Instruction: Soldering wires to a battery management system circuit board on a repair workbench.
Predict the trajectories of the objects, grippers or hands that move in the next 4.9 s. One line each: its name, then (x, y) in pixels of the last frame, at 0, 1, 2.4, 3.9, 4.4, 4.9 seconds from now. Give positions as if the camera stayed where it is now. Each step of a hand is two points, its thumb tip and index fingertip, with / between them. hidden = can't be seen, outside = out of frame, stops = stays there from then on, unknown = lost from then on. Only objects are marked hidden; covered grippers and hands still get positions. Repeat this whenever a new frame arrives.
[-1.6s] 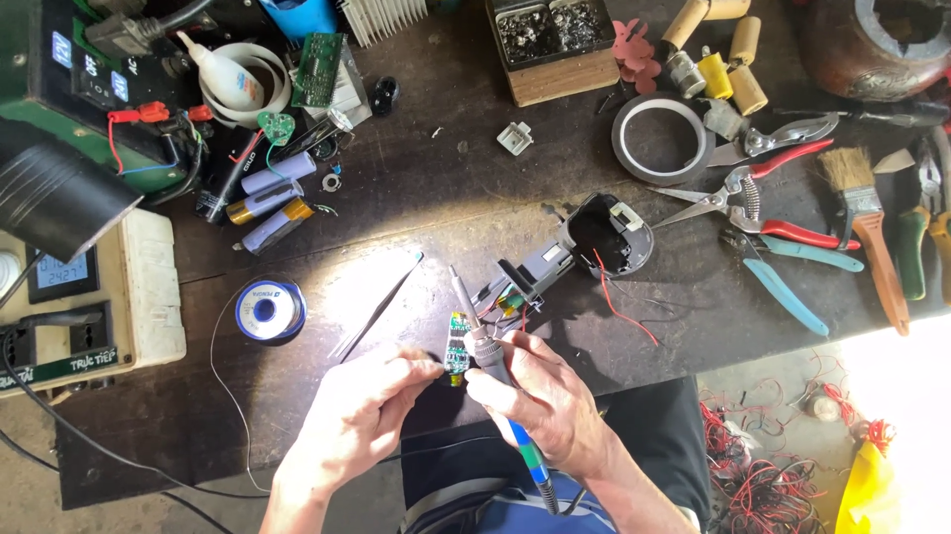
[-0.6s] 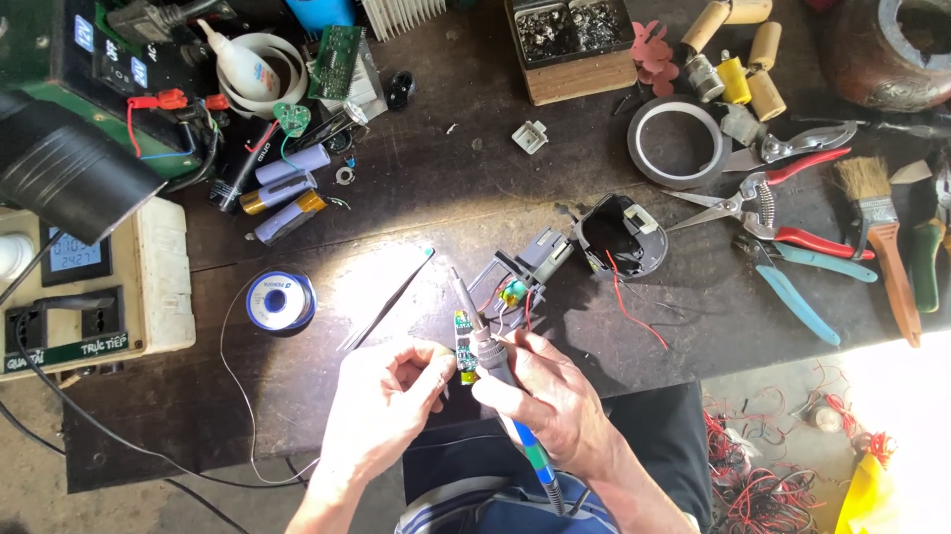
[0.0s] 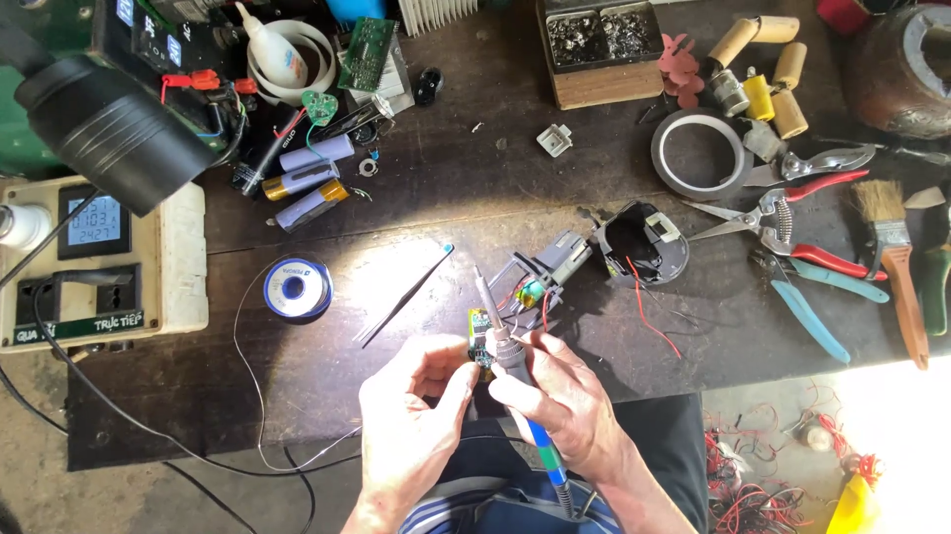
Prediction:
blue-handled soldering iron: (523, 390) (520, 389) (524, 389) (618, 399) (662, 402) (633, 318)
green circuit board on yellow-taped battery: (480, 343) (480, 341) (479, 342) (484, 323) (484, 313) (478, 326)
gray plastic housing with wires: (544, 273) (541, 272) (537, 269) (564, 266) (564, 266) (556, 285)
left hand: (474, 367)/(472, 351) (471, 364)/(454, 325) (468, 358)/(444, 311) (468, 373)/(450, 336) (530, 362)/(498, 338) (522, 369)/(520, 354)
right hand: (508, 385)/(500, 383) (504, 392)/(498, 385) (501, 379)/(497, 375) (565, 392)/(599, 415) (611, 389)/(642, 411) (588, 314)/(601, 310)

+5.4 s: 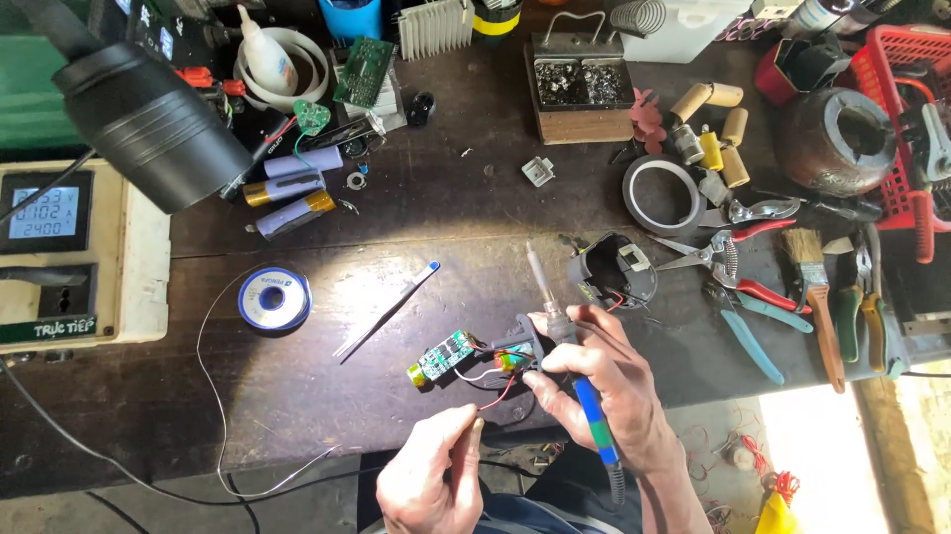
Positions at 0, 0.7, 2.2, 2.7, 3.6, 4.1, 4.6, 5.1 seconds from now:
blue-handled soldering iron: (575, 363) (580, 363) (581, 398) (571, 383) (515, 448) (507, 446) (508, 451) (510, 352)
green circuit board on yellow-taped battery: (443, 357) (437, 355) (434, 359) (431, 364) (442, 362) (440, 364) (433, 366) (414, 362)
gray plastic housing with wires: (529, 347) (523, 353) (518, 370) (513, 358) (527, 341) (524, 348) (519, 355) (491, 380)
left hand: (473, 428)/(473, 412) (435, 398)/(402, 357) (447, 422)/(455, 425) (396, 419)/(394, 395) (423, 414)/(395, 376) (430, 423)/(424, 414) (461, 416)/(464, 413) (418, 414)/(418, 409)
right hand: (528, 377)/(553, 363) (544, 387)/(560, 366) (532, 398)/(560, 396) (535, 374)/(550, 373) (480, 404)/(492, 447) (488, 416)/(481, 437) (479, 450)/(494, 458) (466, 387)/(489, 351)

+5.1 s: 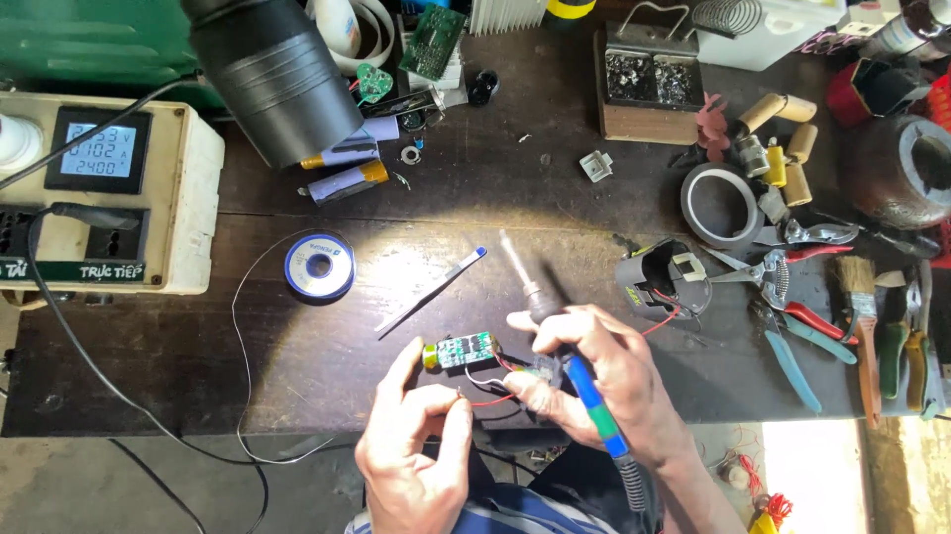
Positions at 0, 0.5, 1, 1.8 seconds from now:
blue-handled soldering iron: (566, 353) (561, 363) (535, 343) (542, 299)
green circuit board on yellow-taped battery: (462, 352) (473, 363) (473, 354) (481, 337)
gray plastic housing with wires: (544, 380) (537, 393) (530, 398) (546, 395)
left hand: (460, 405)/(461, 399) (458, 401)/(461, 396) (463, 396)/(466, 393) (473, 377)/(469, 381)
right hand: (515, 384)/(544, 350) (509, 421)/(538, 364) (509, 383)/(512, 343) (496, 325)/(515, 302)

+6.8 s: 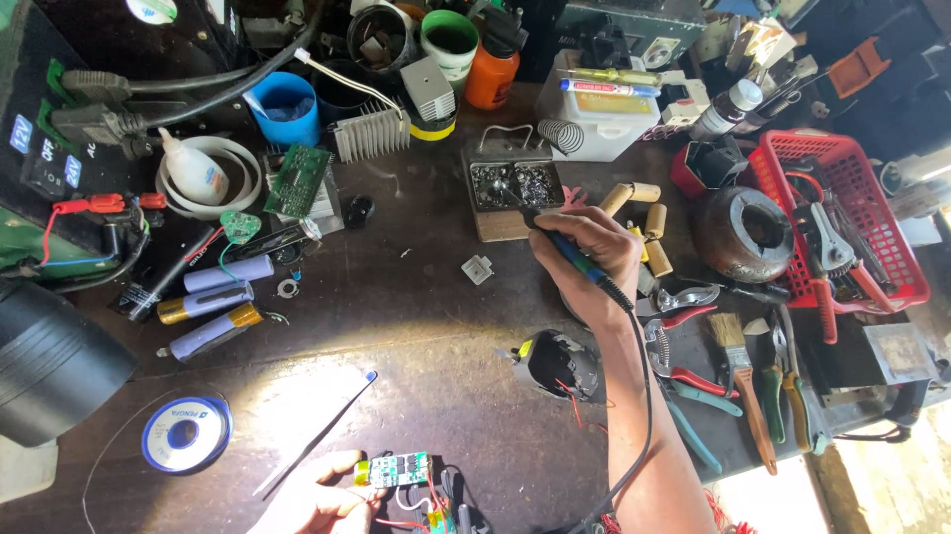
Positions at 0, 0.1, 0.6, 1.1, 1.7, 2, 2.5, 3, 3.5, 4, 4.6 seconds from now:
blue-handled soldering iron: (569, 249) (569, 250) (565, 247) (613, 255) (491, 373) (475, 417) (463, 424) (461, 423) (459, 426) stops
right hand: (534, 231)/(536, 224) (535, 230)/(537, 223) (535, 232)/(536, 226) (570, 219)/(560, 218) (473, 395)/(475, 390) (440, 448)/(449, 438) (433, 465)/(432, 447) (431, 463)/(429, 447) (427, 470)/(426, 450) (429, 474)/(427, 453) (430, 481)/(433, 457)

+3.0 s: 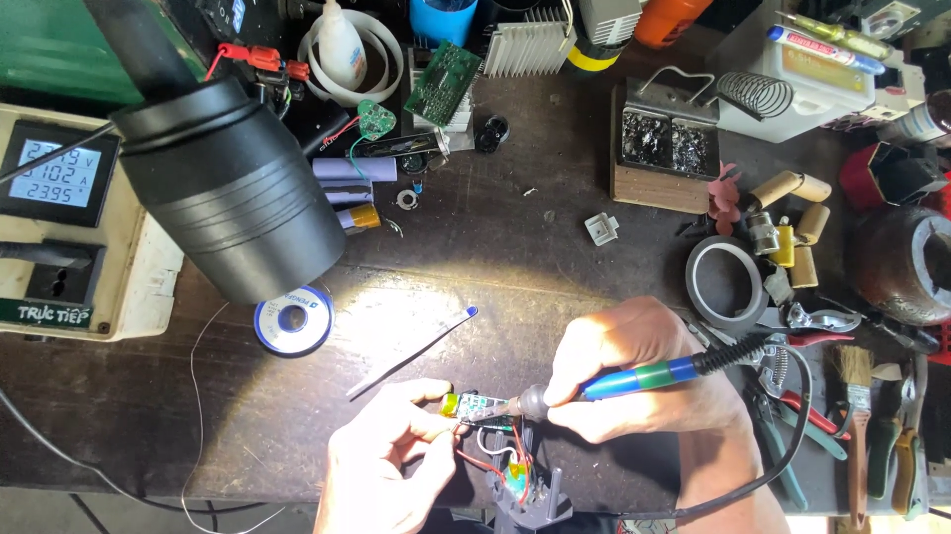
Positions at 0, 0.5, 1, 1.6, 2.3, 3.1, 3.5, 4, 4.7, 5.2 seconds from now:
right hand: (549, 420)/(553, 404) (547, 426)/(552, 407) (550, 431)/(553, 410) stops

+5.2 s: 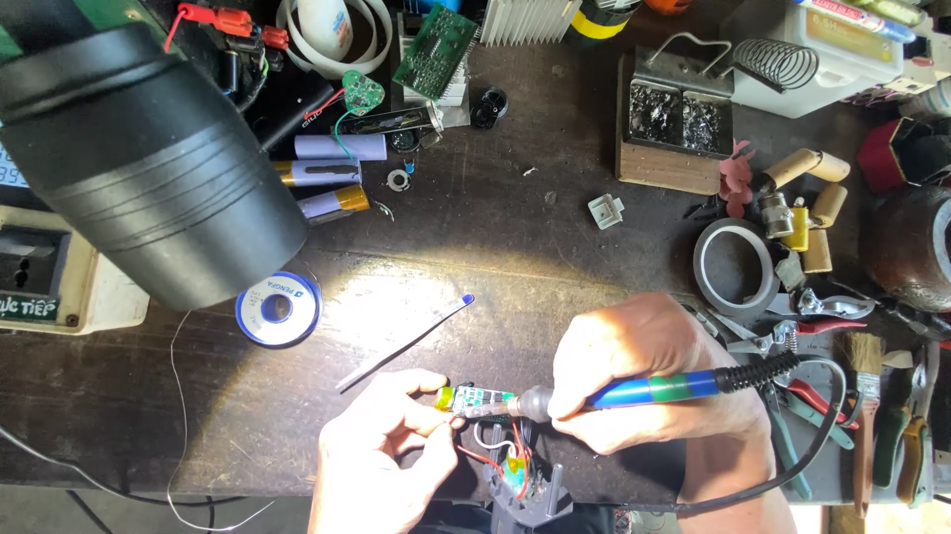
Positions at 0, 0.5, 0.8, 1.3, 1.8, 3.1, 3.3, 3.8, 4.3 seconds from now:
blue-handled soldering iron: (599, 395) (597, 395) (598, 395) (689, 376) (729, 359) (736, 367) (735, 365) (734, 364) (730, 352)
right hand: (550, 439)/(564, 416) (550, 439)/(563, 416) (554, 442)/(563, 417) (626, 406)/(642, 379) (667, 387)/(688, 360) (671, 394)/(683, 363) (669, 389)/(681, 354) (670, 382)/(684, 348) (664, 371)/(680, 334)

